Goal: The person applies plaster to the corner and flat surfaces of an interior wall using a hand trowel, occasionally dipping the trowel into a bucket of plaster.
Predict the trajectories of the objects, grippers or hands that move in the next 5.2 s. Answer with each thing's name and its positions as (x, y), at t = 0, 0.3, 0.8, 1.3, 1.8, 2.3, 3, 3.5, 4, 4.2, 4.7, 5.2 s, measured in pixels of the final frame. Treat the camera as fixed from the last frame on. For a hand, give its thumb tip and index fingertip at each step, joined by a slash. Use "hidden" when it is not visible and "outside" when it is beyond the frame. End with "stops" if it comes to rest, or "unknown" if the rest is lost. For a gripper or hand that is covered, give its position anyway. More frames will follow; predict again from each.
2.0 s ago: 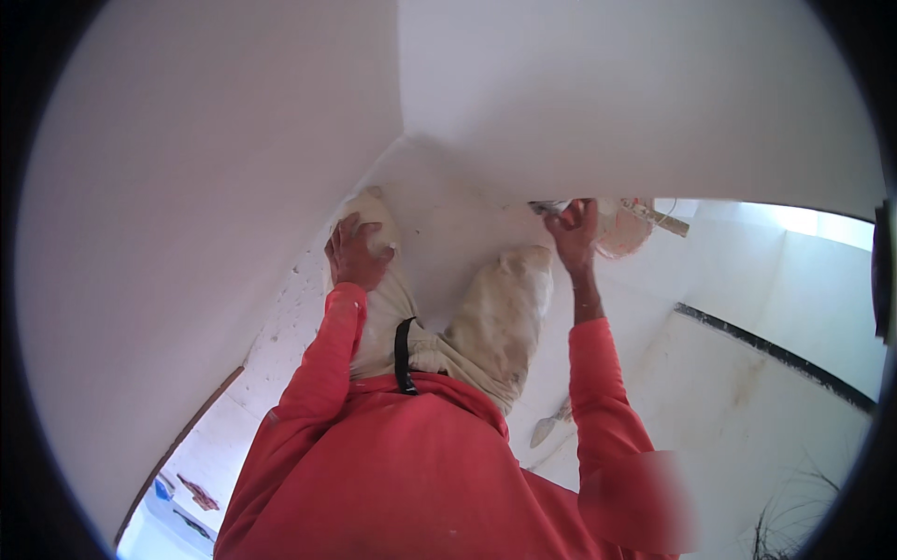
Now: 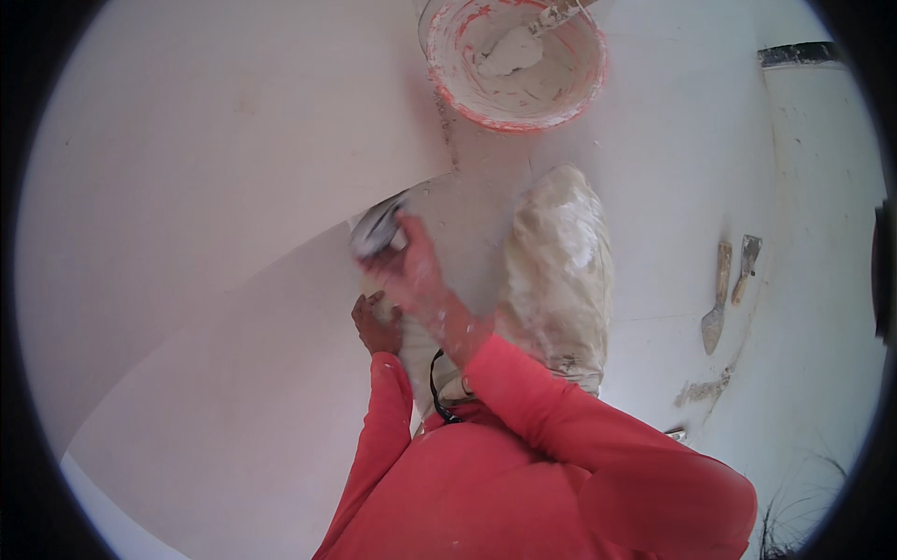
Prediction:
small rectangular plastering trowel: (378, 227) (458, 217) (458, 178) (394, 224) (439, 193) (391, 232) (277, 333) (291, 303) (465, 196) (472, 145) (434, 145) (423, 215)
right hand: (408, 213)/(394, 212) (462, 213)/(469, 196) (461, 184)/(470, 165) (409, 257)/(419, 211) (458, 188)/(444, 193) (416, 212)/(397, 220) (311, 292)/(289, 300) (317, 277)/(293, 281) (456, 218)/(474, 170) (473, 168)/(476, 122) (434, 169)/(425, 103) (440, 237)/(401, 149)

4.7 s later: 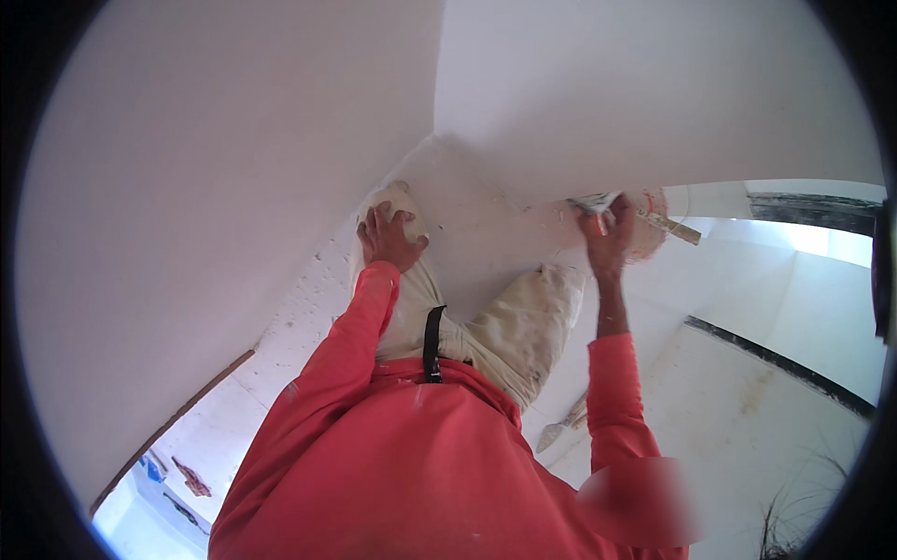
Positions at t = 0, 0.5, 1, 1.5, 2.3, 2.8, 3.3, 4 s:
small rectangular plastering trowel: (594, 204) (630, 241) hidden (677, 145) (717, 229) (595, 188) (582, 203) (783, 278)
left hand: (423, 241)/(408, 217) (425, 237)/(410, 213) (423, 234)/(410, 213) (419, 231)/(407, 210) (415, 228)/(404, 208) (393, 241)/(383, 218) (398, 240)/(388, 219) (408, 233)/(398, 213)
right hand: (580, 211)/(614, 189) (628, 255)/(670, 226) unknown

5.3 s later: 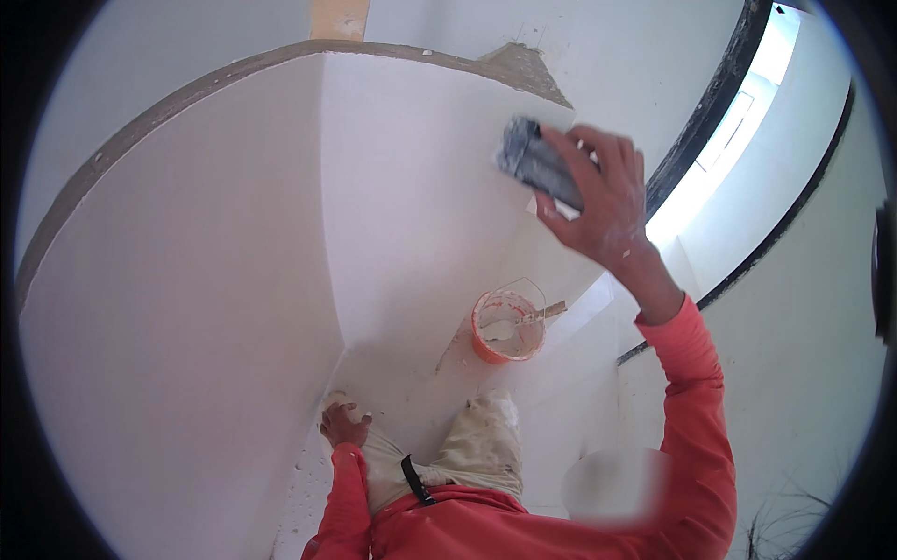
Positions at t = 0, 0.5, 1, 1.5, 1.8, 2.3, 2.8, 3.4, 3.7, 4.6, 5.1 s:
small rectangular plastering trowel: (541, 164) (524, 135) (553, 183) (536, 202) (562, 165) (590, 123) (509, 266) (581, 214) (563, 158) (488, 297) (508, 244)
right hand: (550, 198)/(546, 138) (530, 184)/(525, 122) (561, 217)/(558, 166) (548, 234)/(541, 179) (566, 206)/(568, 149) (594, 162)/(600, 107) (530, 278)/(515, 240) (576, 228)/(603, 188) (569, 164)/(573, 139) (486, 305)/(491, 284) (506, 262)/(516, 234)

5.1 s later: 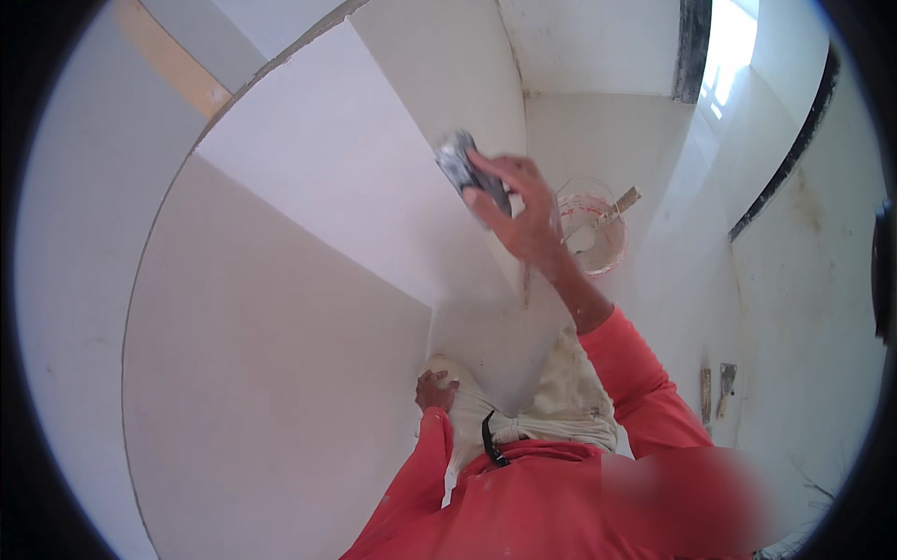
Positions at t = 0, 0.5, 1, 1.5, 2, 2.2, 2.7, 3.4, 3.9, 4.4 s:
small rectangular plastering trowel: (472, 175) (500, 221) (524, 306) (466, 240) (524, 291) (506, 272) (528, 289) (470, 250) (509, 299) (530, 294)
right hand: (477, 198)/(480, 158) (505, 239)/(508, 208) (525, 302)/(530, 295) (467, 264)/(480, 227) (528, 281)/(524, 282) (511, 267)/(510, 259) (528, 283)/(525, 283) (472, 280)/(497, 235) (508, 294)/(515, 292) (531, 289)/(532, 289)

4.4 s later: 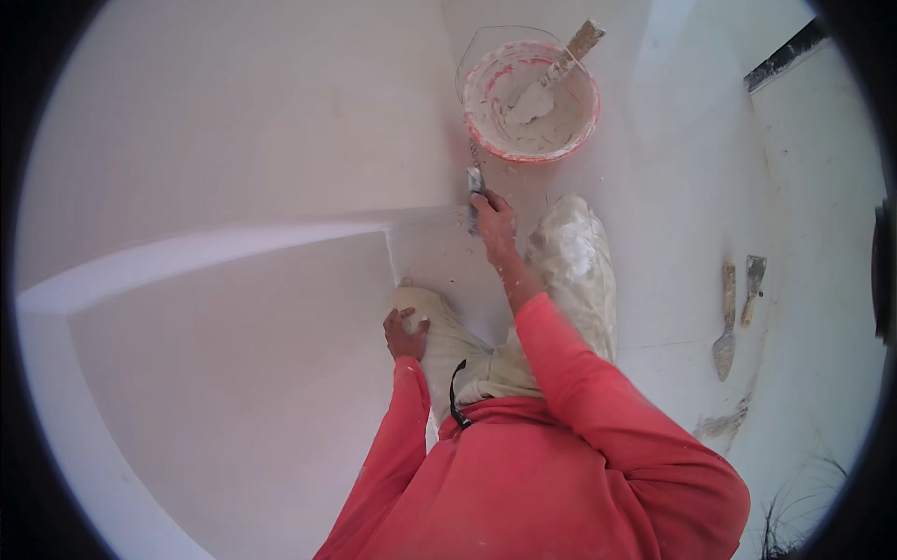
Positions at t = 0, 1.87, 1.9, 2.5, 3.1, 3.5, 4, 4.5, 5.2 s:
small rectangular plastering trowel: (475, 199) (430, 235) (416, 245) (531, 116) (538, 137) (543, 172) (490, 231) (475, 227) (454, 216)
left hand: (426, 319)/(411, 308) (424, 330)/(410, 319) (424, 331)/(410, 320) (428, 325)/(414, 315) (432, 321)/(418, 313) (435, 318)/(420, 309) (454, 315)/(429, 292) (505, 289)/(468, 265) (498, 295)/(466, 275)
right hand: (473, 195)/(480, 189) (443, 223)/(431, 229) (431, 230)/(419, 237) (539, 123)/(540, 114) (529, 120)/(537, 125) (562, 161)/(538, 159) (502, 224)/(491, 220) (478, 230)/(482, 215) (460, 238)/(462, 209)

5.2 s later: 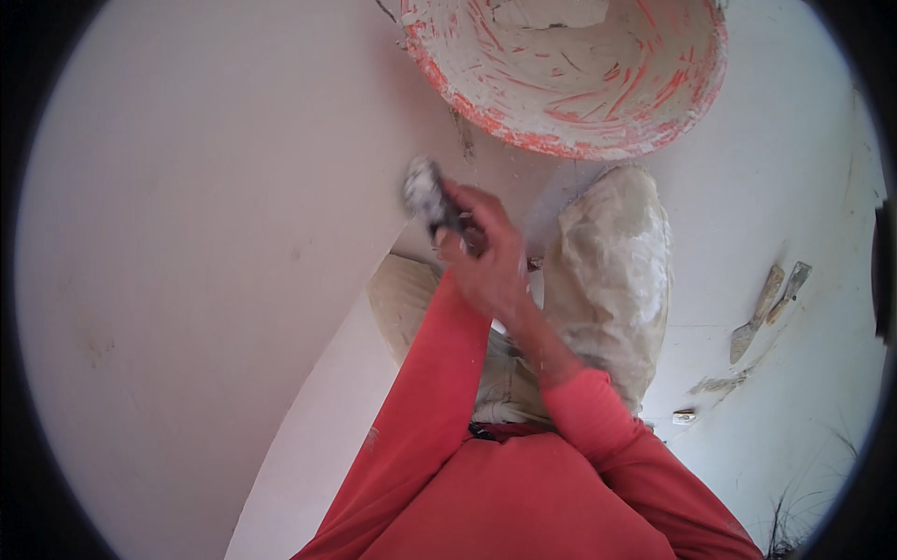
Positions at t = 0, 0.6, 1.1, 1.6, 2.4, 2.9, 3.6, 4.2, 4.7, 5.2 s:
small rectangular plastering trowel: (436, 204) (479, 171) (456, 165) (337, 334) (459, 189) (362, 364) (438, 191) (442, 196) (345, 358) (277, 443)
left hand: (497, 230)/(454, 216) (489, 226)/(450, 218) (484, 231)/(447, 218) (483, 233)/(449, 217) (482, 233)/(453, 214) (479, 236)/(455, 215) (422, 318)/(397, 296) (418, 311)/(395, 291) (420, 307)/(394, 290) (425, 302)/(395, 285)
right hand: (451, 245)/(448, 190) (481, 179)/(484, 151) (463, 200)/(466, 158) (387, 349)/(370, 273) (455, 220)/(471, 177) (403, 368)/(409, 279) (457, 178)/(440, 177) (467, 189)/(449, 186) (373, 334)/(355, 324) (304, 425)/(280, 400)

